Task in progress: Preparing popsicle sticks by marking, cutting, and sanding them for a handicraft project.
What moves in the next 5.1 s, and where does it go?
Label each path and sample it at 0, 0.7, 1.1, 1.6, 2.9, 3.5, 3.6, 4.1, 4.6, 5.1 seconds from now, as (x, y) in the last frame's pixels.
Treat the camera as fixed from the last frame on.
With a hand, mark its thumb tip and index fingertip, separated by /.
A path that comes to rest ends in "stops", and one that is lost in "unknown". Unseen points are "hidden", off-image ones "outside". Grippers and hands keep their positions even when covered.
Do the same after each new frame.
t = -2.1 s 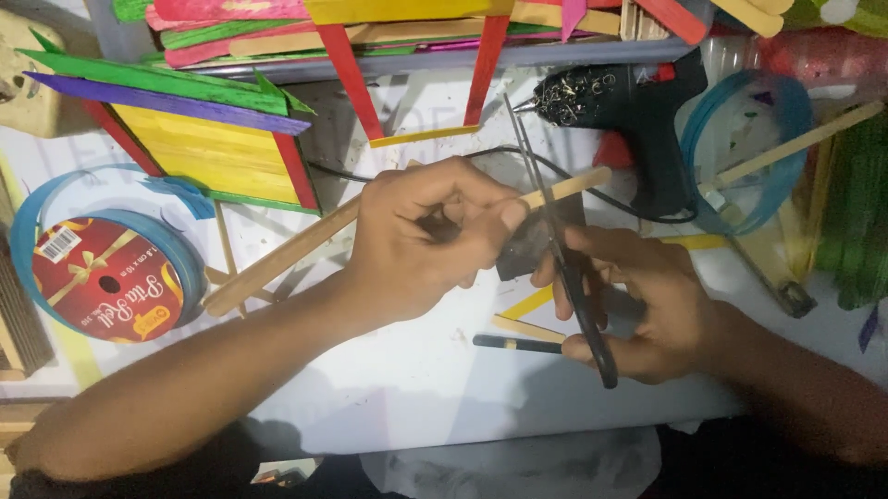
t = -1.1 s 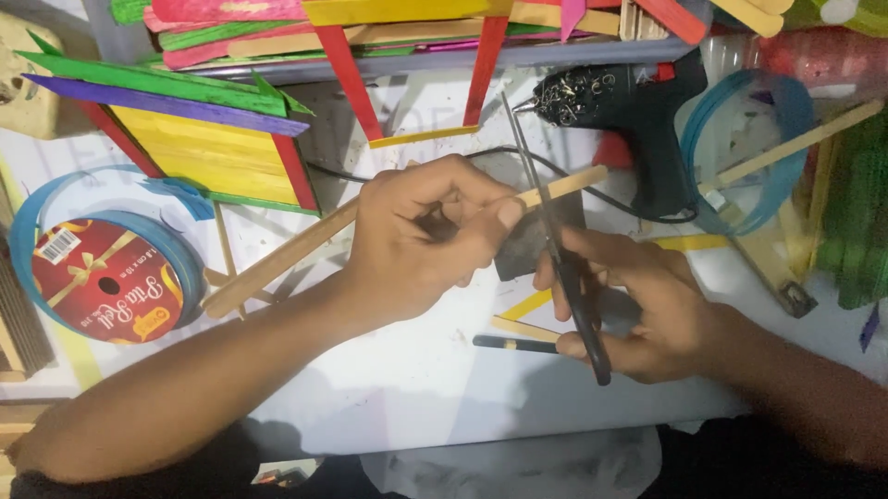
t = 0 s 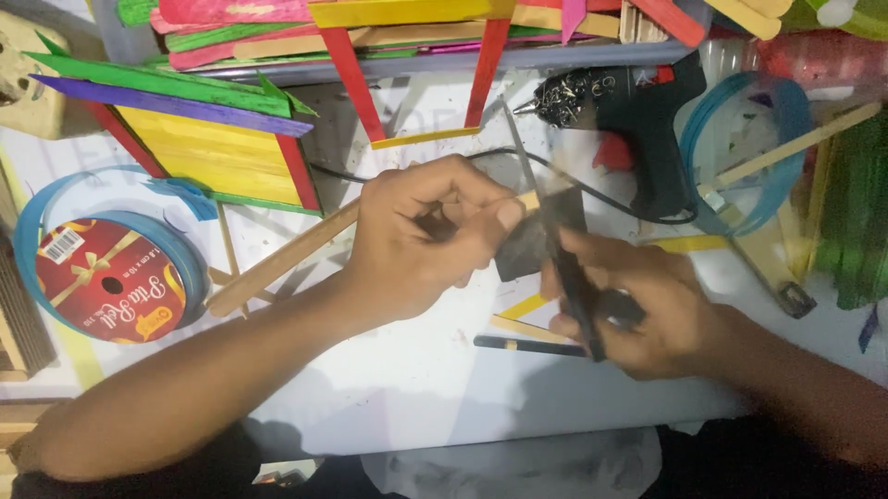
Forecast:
black scissors: (554, 243) (711, 206) (612, 298) (579, 305) stops
plain popsicle stick: (529, 201) (532, 213) (509, 190) (533, 198) (463, 185) stops
dark sandpaper square: (533, 240) (533, 240) (533, 240) (533, 240) (576, 238) (573, 248) (573, 248) (557, 228) stops
left hand: (516, 214)/(510, 229) (512, 222)/(522, 217) (484, 196)/(492, 210) (504, 204)/(531, 193) (555, 261)/(567, 235) (585, 311)/(565, 316) (584, 324)/(541, 324) (551, 266)/(528, 275) (532, 254)/(523, 272) (527, 253)/(513, 277)
right hand: (557, 326)/(549, 238) (677, 325)/(675, 256) (712, 344)/(654, 313) (600, 263)/(547, 236) (674, 262)/(646, 210) (659, 250)/(652, 225) (625, 255)/(624, 252) (566, 258)/(559, 241) (575, 241)/(570, 229) (578, 245)/(567, 236)

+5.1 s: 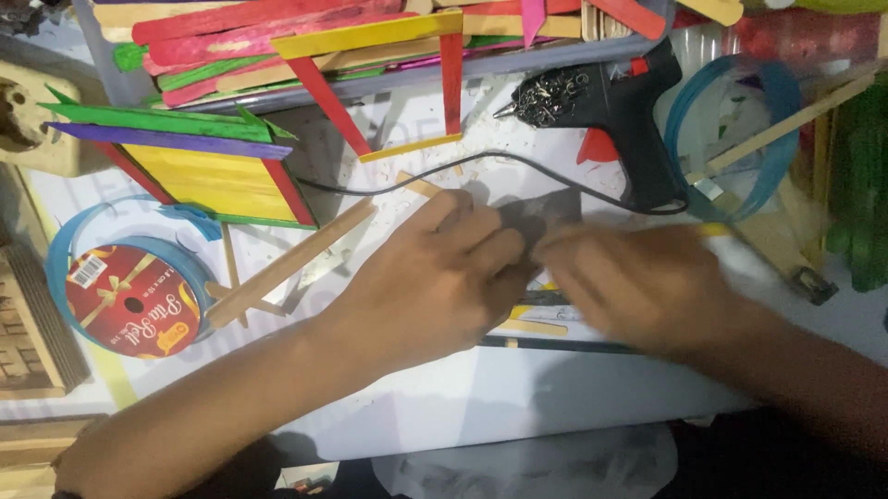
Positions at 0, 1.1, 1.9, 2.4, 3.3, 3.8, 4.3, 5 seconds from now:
short cut piece of popsicle stick: hidden hidden hidden (594, 237) (575, 219) (580, 230) (586, 243) hidden
dark sandpaper square: (537, 220) (541, 222) (537, 221) (551, 224) (550, 231) (544, 224) (550, 226) (556, 237)
left hand: (514, 250)/(502, 274) (530, 262)/(502, 277) (535, 265)/(506, 275) (516, 273)/(509, 275) (520, 272)/(513, 274) (525, 270)/(506, 279) (560, 287)/(522, 257) (460, 425)/(453, 375)
right hand: (566, 238)/(556, 231) (563, 243)/(558, 232) (575, 239)/(555, 216) (591, 236)/(610, 229) (581, 218)/(575, 231) (575, 230)/(563, 211) (592, 236)/(602, 230) (527, 287)/(507, 270)

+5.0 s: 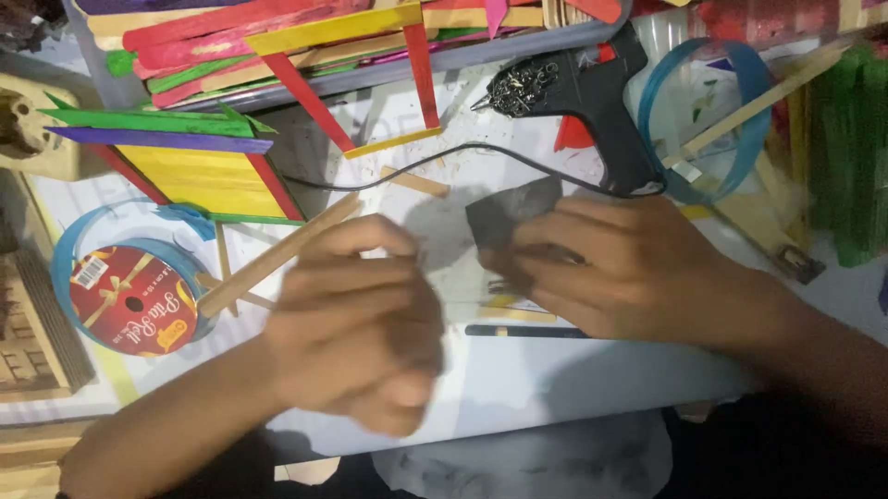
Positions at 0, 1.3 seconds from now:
plain popsicle stick: (415, 182) (525, 222)
left hand: (419, 376)/(426, 346) (510, 215)/(481, 220)
right hand: (507, 270)/(485, 254) (543, 315)/(550, 271)

